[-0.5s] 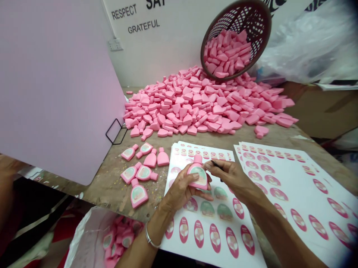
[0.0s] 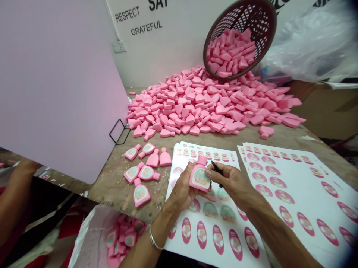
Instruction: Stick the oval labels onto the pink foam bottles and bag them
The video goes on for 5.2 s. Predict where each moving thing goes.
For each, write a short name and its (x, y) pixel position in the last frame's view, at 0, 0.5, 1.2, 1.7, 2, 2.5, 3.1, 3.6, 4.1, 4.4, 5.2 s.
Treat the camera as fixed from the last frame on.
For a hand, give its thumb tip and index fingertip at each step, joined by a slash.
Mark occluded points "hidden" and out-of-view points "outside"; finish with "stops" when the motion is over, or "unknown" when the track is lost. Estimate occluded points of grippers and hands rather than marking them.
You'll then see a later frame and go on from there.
black pen-like tool: (216, 169) (219, 169) (217, 171) (216, 170) (215, 169) (226, 164) (202, 132) (201, 132) (224, 174) (220, 176) (219, 176)
pink foam bottle: (200, 175) (198, 174) (199, 173) (199, 173) (198, 173) (197, 177) (144, 157) (142, 154) stops
pink foam bottle: hidden hidden hidden hidden hidden hidden (194, 131) (197, 133) (198, 179) stops
green oval label: (201, 178) (204, 174) (200, 176) (199, 176) (199, 176) (198, 178) (162, 163) (142, 154) stops
left hand: (192, 161)/(207, 168) (188, 161)/(205, 169) (188, 161)/(205, 165) (186, 161)/(205, 164) (190, 162)/(206, 165) (206, 181)/(206, 173) (151, 150)/(149, 150) (167, 155)/(170, 159) (203, 172)/(202, 176) stops
right hand: (205, 171)/(206, 175) (207, 166)/(207, 174) (204, 170)/(206, 176) (202, 170)/(204, 175) (201, 168)/(204, 174) (203, 167)/(216, 147) (197, 134)/(203, 134) (191, 139)/(198, 135) (220, 172)/(221, 173) (217, 174)/(217, 177) (213, 174)/(218, 177)

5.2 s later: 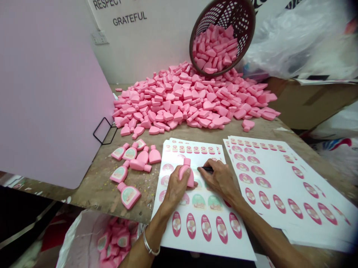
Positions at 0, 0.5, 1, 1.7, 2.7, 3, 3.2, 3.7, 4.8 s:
black pen-like tool: (206, 169) (214, 163) (209, 173) (210, 160) (207, 162) (226, 178) (226, 180) (226, 183) (227, 187)
pink foam bottle: (186, 174) (185, 174) (187, 173) (188, 174) (151, 176) stops
pink foam bottle: hidden hidden hidden hidden (190, 158) (201, 185) (204, 187) stops
green oval label: hidden (199, 165) (189, 174) (190, 175) (151, 176) stops
green oval label: hidden hidden hidden hidden (213, 185) (213, 185) (213, 185) (212, 186) (205, 191)
left hand: (191, 167)/(191, 170) (179, 162)/(189, 168) (175, 161)/(193, 166) (200, 181)/(197, 171) (194, 152)/(196, 152) (210, 177)/(206, 180) (214, 181)/(210, 183) (212, 180)/(209, 180) (194, 172)/(212, 179)
right hand: (201, 168)/(205, 170) (205, 163)/(205, 164) (196, 170)/(193, 168) (191, 171)/(196, 152) (204, 157)/(200, 163) (223, 175)/(223, 175) (221, 180)/(222, 180) (218, 182)/(225, 183) (214, 185)/(210, 180)

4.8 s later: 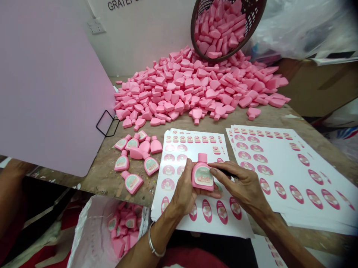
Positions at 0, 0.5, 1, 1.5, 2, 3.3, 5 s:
black pen-like tool: (225, 172) (225, 170) (217, 147) (203, 120) (213, 165) (210, 168) (206, 174)
pink foam bottle: (202, 174) (203, 174) (187, 174) (137, 164) (140, 165) stops
pink foam bottle: (196, 115) (196, 115) (196, 115) (191, 121) (188, 179) (188, 176) (184, 174)
green oval label: (204, 176) (205, 175) (189, 173) hidden hidden hidden hidden
green oval label: hidden hidden hidden (197, 169) hidden (199, 174) (187, 176)
left hand: (192, 158)/(210, 166) (212, 178)/(211, 167) (194, 169)/(194, 168) (161, 151)/(157, 142) (196, 174)/(196, 175) (194, 170)/(193, 171) (174, 162)/(189, 163)
right hand: (212, 170)/(208, 166) (214, 169)/(211, 165) (203, 149)/(205, 141) (198, 125)/(199, 123) (206, 164)/(206, 164) (204, 168)/(208, 169) (192, 174)/(193, 168)

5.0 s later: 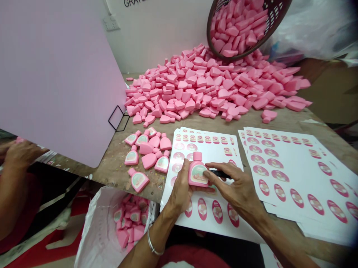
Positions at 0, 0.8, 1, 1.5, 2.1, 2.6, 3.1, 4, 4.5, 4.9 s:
left hand: (187, 160)/(202, 162) (209, 180)/(205, 167) (210, 180)/(205, 168) (204, 176)/(205, 171) (185, 161)/(206, 169) (186, 160)/(205, 164) (203, 174)/(204, 169) (192, 161)/(207, 167) (194, 159)/(211, 168) (195, 161)/(211, 171)
right hand: (206, 172)/(206, 167) (208, 173)/(209, 167) (208, 174)/(210, 168) (212, 171)/(206, 163) (215, 170)/(210, 171) (210, 174)/(210, 174) (211, 173)/(209, 173) (218, 178)/(211, 171) (221, 172)/(223, 160) (211, 171)/(209, 170)

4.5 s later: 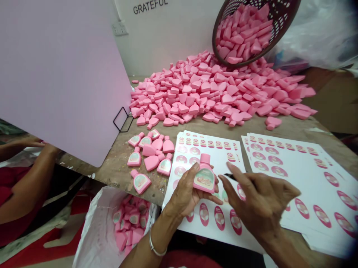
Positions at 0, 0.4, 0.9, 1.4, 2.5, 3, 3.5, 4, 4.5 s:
black pen-like tool: (231, 177) (229, 174) (228, 165) (223, 175) (222, 175) (230, 168) (213, 159) (226, 162) (226, 162)
pink foam bottle: (145, 141) (145, 141) (145, 141) (145, 141) (145, 141) (145, 141) (145, 141) (145, 141) (127, 157)
pink foam bottle: (165, 166) (165, 166) (165, 166) (165, 166) (165, 166) (165, 166) (165, 166) (165, 166) (141, 188)
pink foam bottle: (152, 162) (152, 162) (152, 162) (152, 162) (152, 162) (152, 162) (152, 162) (152, 162) (126, 179)
pink foam bottle: (204, 176) (204, 178) (206, 182) (204, 178) (205, 178) (201, 176) (140, 171) (128, 143) (145, 138)
pink foam bottle: (157, 143) (157, 143) (157, 143) (157, 143) (157, 143) (157, 143) (157, 143) (157, 143) (139, 154)
pink foam bottle: (168, 146) (168, 146) (168, 146) (168, 146) (168, 146) (168, 146) (168, 146) (168, 146) (149, 160)
labelled pink foam bottle: (134, 159) (134, 159) (134, 159) (134, 159) (134, 159) (134, 159) (134, 159) (134, 159) (110, 177)
labelled pink foam bottle: (149, 150) (149, 150) (149, 150) (149, 150) (149, 150) (149, 150) (149, 150) (149, 150) (129, 168)
labelled pink foam bottle: (141, 182) (141, 182) (141, 182) (141, 182) (141, 182) (141, 182) (141, 182) (141, 182) (123, 203)
green oval label: (145, 141) (145, 141) (145, 141) (145, 141) (145, 141) (145, 141) (145, 141) (145, 141) (126, 157)
green oval label: (165, 166) (165, 166) (165, 166) (165, 166) (165, 166) (165, 166) (165, 166) (165, 166) (141, 188)
green oval label: (204, 179) (205, 180) (214, 171) (206, 180) (206, 180) (202, 178) (141, 171) (126, 143) (146, 137)
left hand: (198, 163)/(215, 173) (198, 165)/(215, 175) (197, 164)/(216, 174) (190, 161)/(212, 169) (198, 165)/(212, 172) (212, 183)/(209, 171) (145, 167)/(146, 165) (129, 136)/(134, 136) (120, 146)/(127, 148)
right hand: (225, 177)/(227, 165) (215, 175)/(213, 175) (216, 169)/(213, 170) (210, 177)/(210, 177) (209, 177)/(209, 176) (208, 174)/(220, 158) (210, 153)/(210, 155) (163, 174)/(162, 141) (134, 184)/(140, 158)

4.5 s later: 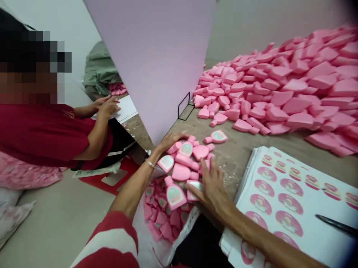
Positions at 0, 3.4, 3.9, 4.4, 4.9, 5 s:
black pen-like tool: (337, 225) hidden outside outside outside outside
pink foam bottle: hidden (228, 137) (310, 205) (345, 258) outside outside
left hand: (185, 135)/(190, 140) (223, 142)/(226, 134) (272, 189)/(297, 187) unknown

